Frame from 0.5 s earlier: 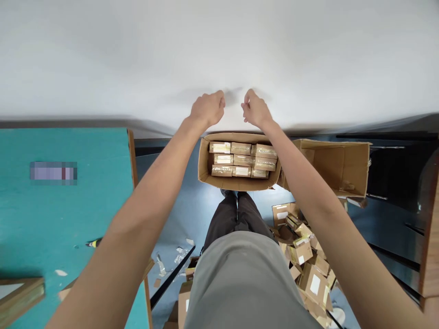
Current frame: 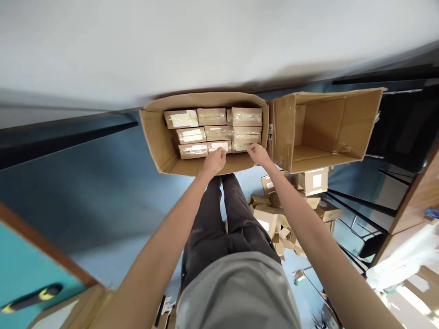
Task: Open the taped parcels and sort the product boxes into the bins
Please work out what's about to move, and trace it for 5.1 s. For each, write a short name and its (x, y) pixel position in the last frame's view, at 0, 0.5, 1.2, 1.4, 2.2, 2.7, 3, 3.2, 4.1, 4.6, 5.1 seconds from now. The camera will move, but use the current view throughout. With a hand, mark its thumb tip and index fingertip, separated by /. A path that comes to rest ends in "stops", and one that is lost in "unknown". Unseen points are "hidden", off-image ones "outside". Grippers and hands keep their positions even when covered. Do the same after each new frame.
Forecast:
taped cardboard parcel: (247, 135) (245, 134) (212, 171) (187, 190) outside outside stops
taped cardboard parcel: (247, 117) (247, 117) (247, 117) (247, 117) (247, 117) (247, 117) (247, 117) (247, 117) (245, 116) (232, 140) (194, 196)
right hand: (248, 151)/(247, 150) (251, 138)/(253, 135) (220, 169)/(225, 166) (196, 190)/(200, 187) outside outside/(105, 320) (204, 219)/(207, 202) (249, 180)/(247, 171) (255, 128)/(258, 123) unknown

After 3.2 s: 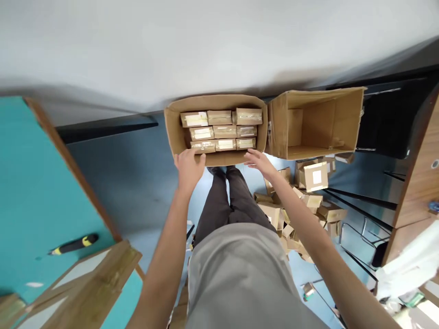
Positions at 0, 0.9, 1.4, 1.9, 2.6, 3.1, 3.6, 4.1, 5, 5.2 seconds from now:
taped cardboard parcel: (79, 272) (79, 272) (79, 272) (79, 272) hidden hidden hidden hidden (65, 298) (48, 316)
taped cardboard parcel: (89, 297) (89, 297) (89, 297) (89, 297) (89, 297) (89, 297) (89, 297) outside outside outside
taped cardboard parcel: (249, 116) (247, 116) (235, 134) (203, 170) outside outside outside outside outside outside
left hand: (203, 155)/(202, 150) (240, 126)/(235, 119) (230, 141)/(226, 137) (197, 181)/(189, 175) outside unknown
right hand: (246, 153)/(246, 149) (255, 126)/(258, 121) unknown

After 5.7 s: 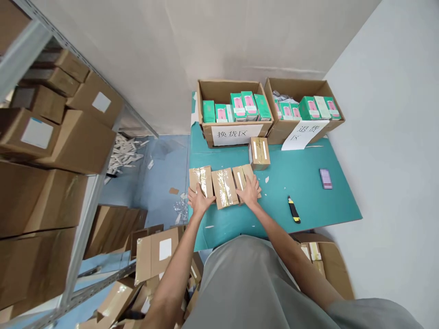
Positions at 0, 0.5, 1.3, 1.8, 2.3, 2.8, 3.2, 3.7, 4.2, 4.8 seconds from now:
taped cardboard parcel: (244, 180) (240, 168) (242, 153) stops
taped cardboard parcel: (224, 187) (220, 176) (223, 155) stops
taped cardboard parcel: (201, 182) (198, 170) (200, 154) (204, 157) stops
taped cardboard parcel: (259, 153) (259, 153) (256, 151) (261, 169) (244, 215) (250, 215) (250, 210) (249, 211) (249, 209) (244, 219)
left hand: (215, 197)/(198, 183) (220, 197)/(209, 177) (217, 172)/(208, 158) (236, 201)/(224, 187) (235, 222)/(233, 211) (239, 229)/(237, 218) (239, 219)/(235, 217) (238, 216)/(233, 218) (242, 219)/(236, 224) (227, 222)/(227, 218)
right hand: (238, 190)/(247, 175) (232, 194)/(235, 172) (247, 157)/(253, 150) (259, 183)/(263, 169) (259, 232)/(249, 216) (268, 223)/(266, 215) (270, 212)/(265, 214) (268, 208)/(267, 215) (265, 224)/(265, 219) (262, 223)/(262, 221)

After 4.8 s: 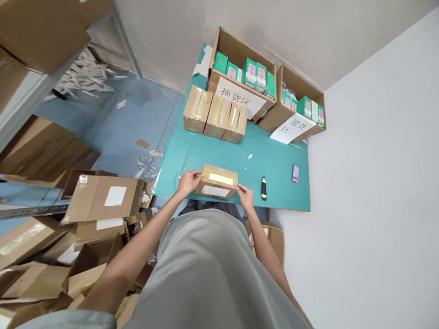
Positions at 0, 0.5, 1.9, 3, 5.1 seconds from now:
taped cardboard parcel: (218, 182) (217, 180) (219, 177) (217, 177) (240, 183)
left hand: (202, 176)/(203, 174) (195, 186)/(197, 178) (198, 186)/(200, 183) (200, 168)/(199, 173) (225, 178)/(223, 180)
right hand: (236, 186)/(235, 185) (235, 190)/(233, 189) (230, 192)/(228, 193) (235, 179)/(233, 183) (255, 183)/(256, 181)

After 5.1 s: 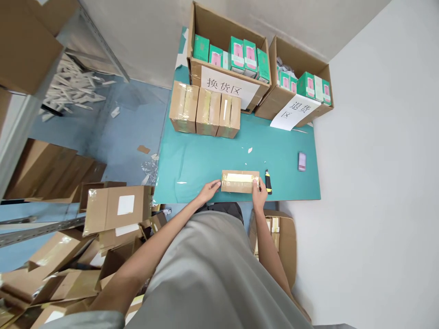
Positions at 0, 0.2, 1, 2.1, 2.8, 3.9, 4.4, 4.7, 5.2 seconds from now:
taped cardboard parcel: (240, 182) (236, 181) (217, 181) (217, 180) (191, 176) (215, 176) (214, 181) stops
left hand: (223, 180)/(223, 181) (221, 180)/(220, 179) (199, 182)/(201, 180) (210, 184)/(203, 174) (165, 177)/(167, 173) (193, 190)/(195, 187) (180, 157)/(182, 160) (165, 117)/(162, 114) (192, 124)/(184, 118)
right hand: (256, 181)/(257, 177) (253, 182)/(253, 178) (235, 183)/(231, 183) (233, 186)/(230, 190) (174, 203)/(176, 183) (232, 189)/(229, 186) (236, 168)/(235, 164) (230, 133)/(235, 130) (233, 131)/(236, 128)

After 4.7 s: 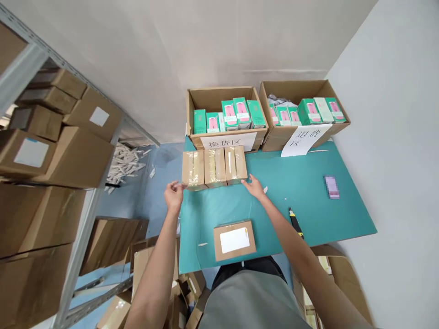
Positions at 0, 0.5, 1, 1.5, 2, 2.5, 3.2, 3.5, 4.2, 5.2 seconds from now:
taped cardboard parcel: (236, 164) (242, 164) (269, 160) stops
taped cardboard parcel: (215, 167) (222, 169) (251, 163) stops
taped cardboard parcel: (193, 169) (202, 171) (230, 165) stops
taped cardboard parcel: (235, 240) (235, 240) (235, 240) (235, 240) (236, 238) (245, 247) (246, 238) (245, 237) stops
black and yellow utility knife: (295, 222) (295, 222) (295, 222) (295, 221) (259, 224) (272, 238) (272, 233) (270, 231) (266, 240) (238, 237)
left hand: (181, 185)/(179, 182) (204, 184)/(197, 178) (227, 177)/(223, 170) (205, 219)/(205, 217) (217, 227)/(212, 225) (221, 237)/(215, 227) (223, 225)/(216, 218) (224, 225)/(218, 218) (234, 247)/(230, 233) (233, 244)/(230, 231)

